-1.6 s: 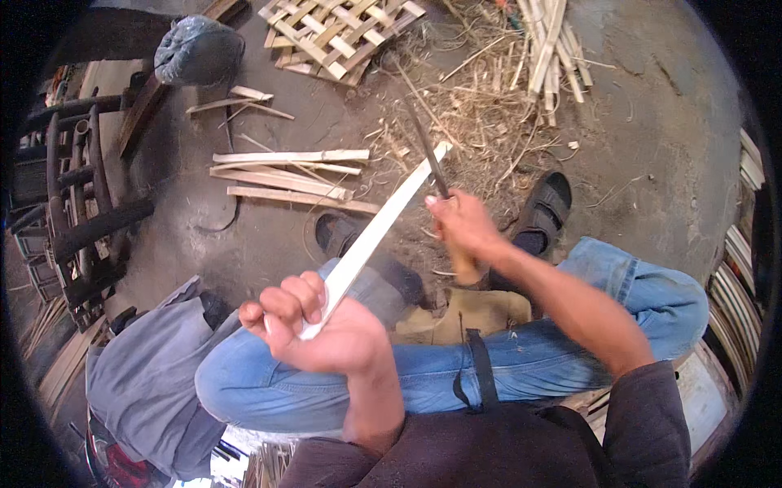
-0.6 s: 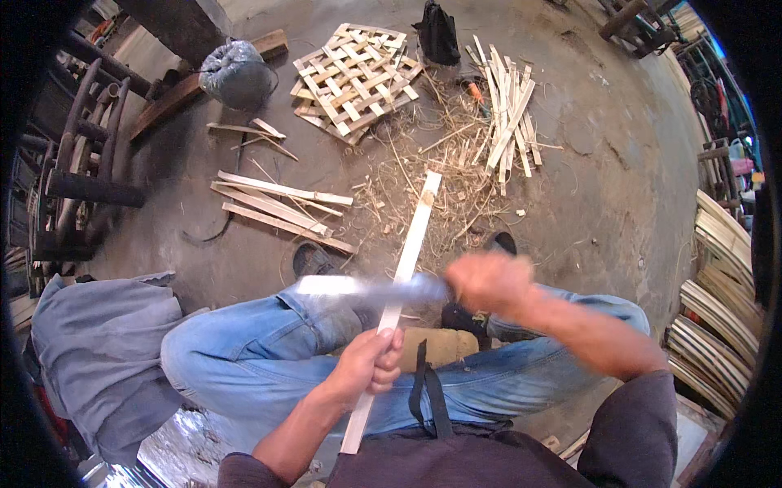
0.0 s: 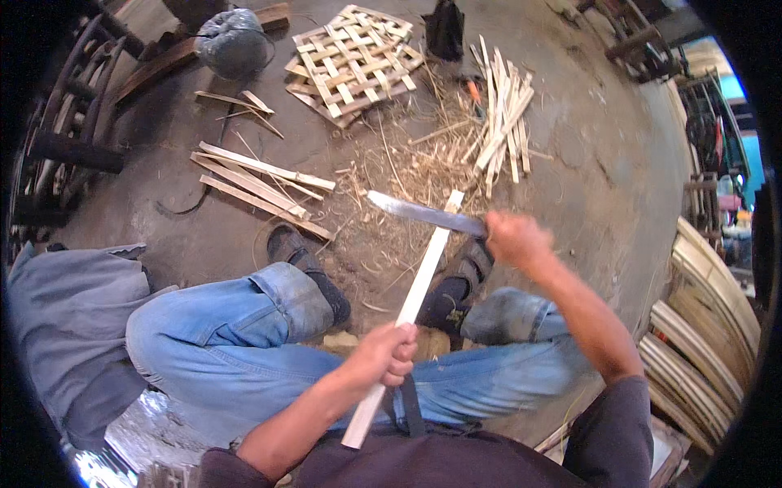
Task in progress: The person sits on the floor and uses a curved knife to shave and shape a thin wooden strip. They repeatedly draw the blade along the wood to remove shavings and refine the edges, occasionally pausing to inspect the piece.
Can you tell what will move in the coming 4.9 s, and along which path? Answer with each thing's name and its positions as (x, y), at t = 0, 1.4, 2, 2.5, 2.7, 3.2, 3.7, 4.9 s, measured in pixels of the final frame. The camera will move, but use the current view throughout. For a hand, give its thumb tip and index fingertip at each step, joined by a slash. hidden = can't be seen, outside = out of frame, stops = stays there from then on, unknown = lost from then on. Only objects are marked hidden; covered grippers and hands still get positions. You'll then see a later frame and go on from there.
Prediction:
thin pale wooden strip: (408, 315) (410, 305) (383, 291) (389, 292) (382, 293) (392, 308) stops
curved knife with wooden handle: (452, 222) (454, 219) (398, 300) (408, 265) (401, 293) (431, 250) (429, 246) (425, 244)
left hand: (414, 329)/(405, 344) (409, 327)/(401, 341) (382, 322)/(376, 339) (384, 325)/(380, 338) (375, 332)/(372, 346) (385, 337)/(379, 351) (382, 334)/(377, 351) (381, 330)/(375, 347)
right hand: (493, 236)/(494, 232) (489, 236)/(489, 233) (425, 304)/(425, 292) (438, 277)/(440, 266) (438, 293)/(440, 281) (456, 268)/(461, 258) (454, 265)/(461, 256) (448, 264)/(455, 257)

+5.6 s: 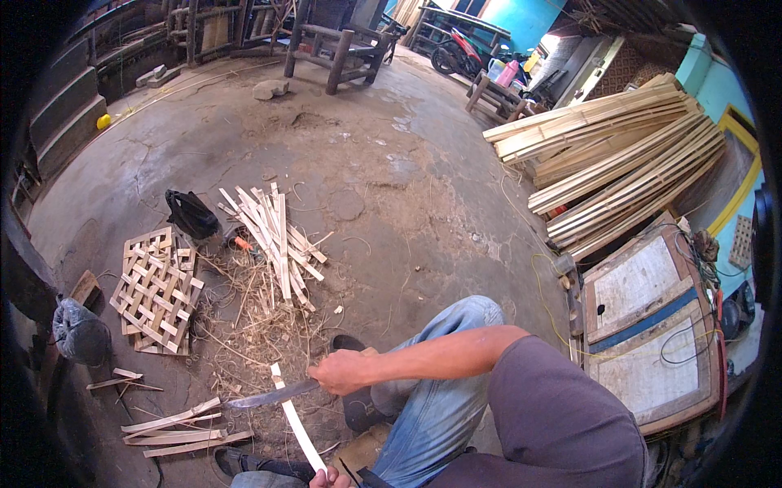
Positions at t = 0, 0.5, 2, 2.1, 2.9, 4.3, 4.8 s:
thin pale wooden strip: (308, 448) (308, 448) (320, 461) (320, 462) (325, 448) (289, 445) (296, 454)
curved knife with wooden handle: (299, 388) (300, 389) (312, 406) (320, 425) (307, 381) (311, 438) (304, 405)
left hand: (320, 467)/(328, 480) (320, 468)/(330, 481) (337, 476)/outside (337, 475)/(347, 487) (340, 467)/(348, 480) (319, 476)/(324, 487) (322, 485)/outside
right hand: (327, 386)/(327, 375) (327, 386)/(326, 376) (343, 393)/(341, 389) (346, 402)/(345, 400) (335, 370)/(335, 365) (338, 427)/(330, 416) (330, 388)/(333, 382)

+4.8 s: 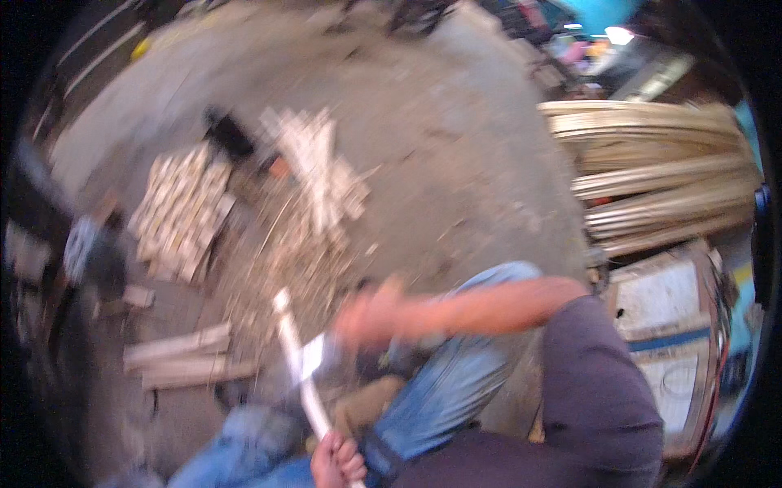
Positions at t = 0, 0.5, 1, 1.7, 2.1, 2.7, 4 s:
thin pale wooden strip: (309, 395) (339, 398) (343, 400) (335, 394) (337, 393) (334, 398) (334, 409)
curved knife with wooden handle: (328, 345) (341, 316) (356, 290) (364, 387) (363, 382) (340, 295) (335, 349)
left hand: (328, 432)/(335, 448) (355, 425)/(360, 441) (355, 428)/(359, 443) (352, 425)/(358, 439) (354, 426)/(359, 439) (356, 438)/(363, 453) (326, 384)/(333, 393)
right hand: (359, 333)/(362, 327) (376, 306)/(375, 301) (392, 300)/(390, 295) (386, 355)/(386, 349) (380, 344)/(378, 338) (339, 331)/(350, 324) (363, 321)/(361, 314)

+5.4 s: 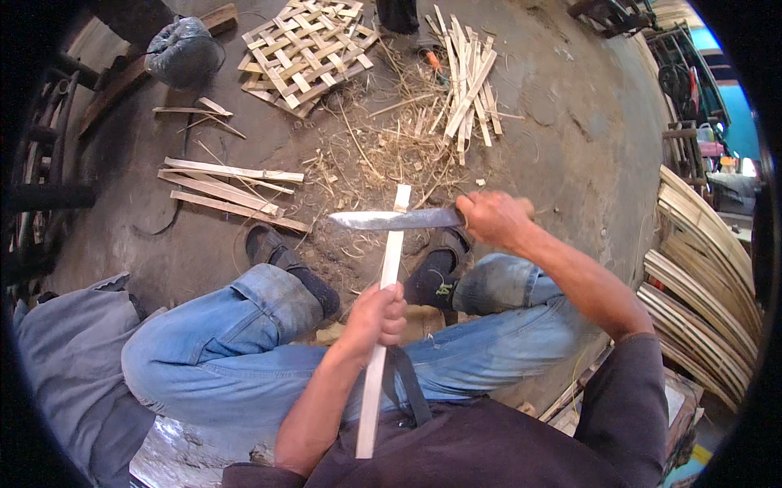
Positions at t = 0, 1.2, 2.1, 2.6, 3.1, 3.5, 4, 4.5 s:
thin pale wooden strip: (382, 317) (404, 293) (389, 267) (382, 254) (387, 253) (404, 263) (406, 257) (402, 244)
curved knife with wooden handle: (430, 218) (447, 174) (435, 202) (414, 243) (439, 176) (435, 174) (443, 167) (459, 199)
left hand: (395, 286)/(395, 297) (390, 279)/(413, 283) (395, 300)/(402, 305) (395, 296)/(396, 298) (394, 292)/(403, 296) (409, 304)/(412, 308) (405, 294)/(417, 299) (416, 307)/(398, 276)
right hand: (466, 219)/(467, 208) (420, 211)/(431, 204) (472, 215)/(477, 207) (453, 248)/(458, 236) (465, 187)/(474, 173) (423, 202)/(430, 196) (422, 207)/(433, 193) (502, 195)/(503, 187)

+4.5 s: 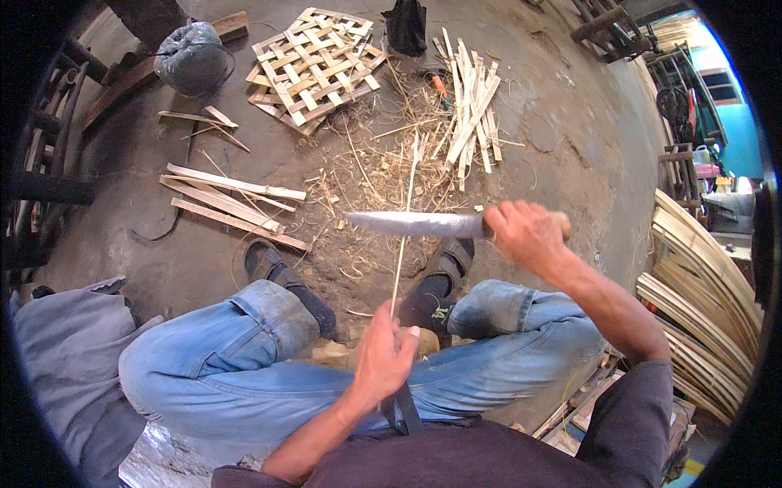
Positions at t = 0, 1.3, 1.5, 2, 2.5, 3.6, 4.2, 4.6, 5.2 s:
thin pale wooden strip: (400, 268) (385, 308) (386, 309) (391, 317) (393, 304) (398, 301) (389, 300) (395, 299) (416, 309)
curved knife with wooden handle: (457, 226) (434, 214) (412, 278) (410, 294) (406, 283) (430, 273) (474, 189) (436, 248) (474, 179)
left hand: (412, 330)/(394, 299) (392, 302)/(395, 321) (396, 302)/(395, 321) (399, 307)/(397, 324) (405, 307)/(397, 324) (405, 311)/(399, 330) (396, 314)/(391, 333) (401, 319)/(396, 339) (421, 296)/(441, 297)
right hand: (499, 223)/(501, 215) (463, 252)/(465, 245) (460, 257)/(461, 251) (449, 272)/(452, 269) (458, 255)/(457, 249) (472, 264)/(472, 258) (505, 214)/(507, 208) (474, 245)/(476, 237) (442, 202)/(444, 200)

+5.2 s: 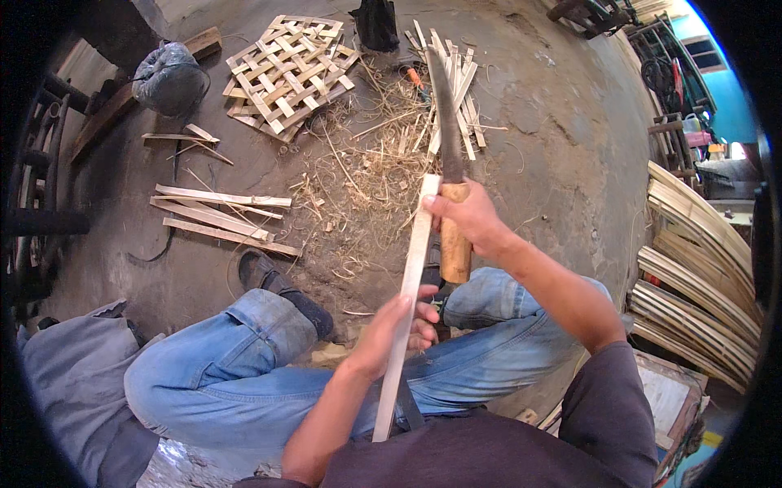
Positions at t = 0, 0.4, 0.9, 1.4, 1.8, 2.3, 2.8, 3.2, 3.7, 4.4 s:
thin pale wooden strip: (407, 305) (387, 303) (385, 303) (392, 302) (398, 304) (401, 305) (398, 310) (401, 276) (386, 285) (391, 295)
curved knife with wooden handle: (453, 168) (453, 182) (450, 181) (426, 228) (410, 264) (439, 189) (465, 168) (464, 138) (404, 249) (430, 197)
left hand: (410, 291)/(432, 291) (394, 290)/(403, 309) (393, 292)/(398, 312) (394, 284)/(399, 313) (394, 288)/(398, 324) (401, 290)/(406, 321) (402, 289)/(409, 314) (385, 296)/(413, 298) (390, 306)/(402, 301) (389, 330)/(403, 334)
right hand: (423, 196)/(426, 193) (473, 226)/(477, 213) (479, 208)/(477, 198) (480, 230)/(475, 225) (466, 249)/(466, 247) (477, 220)/(478, 215) (458, 196)/(467, 188) (430, 156)/(440, 153) (437, 276)/(442, 258) (464, 218)/(465, 208)

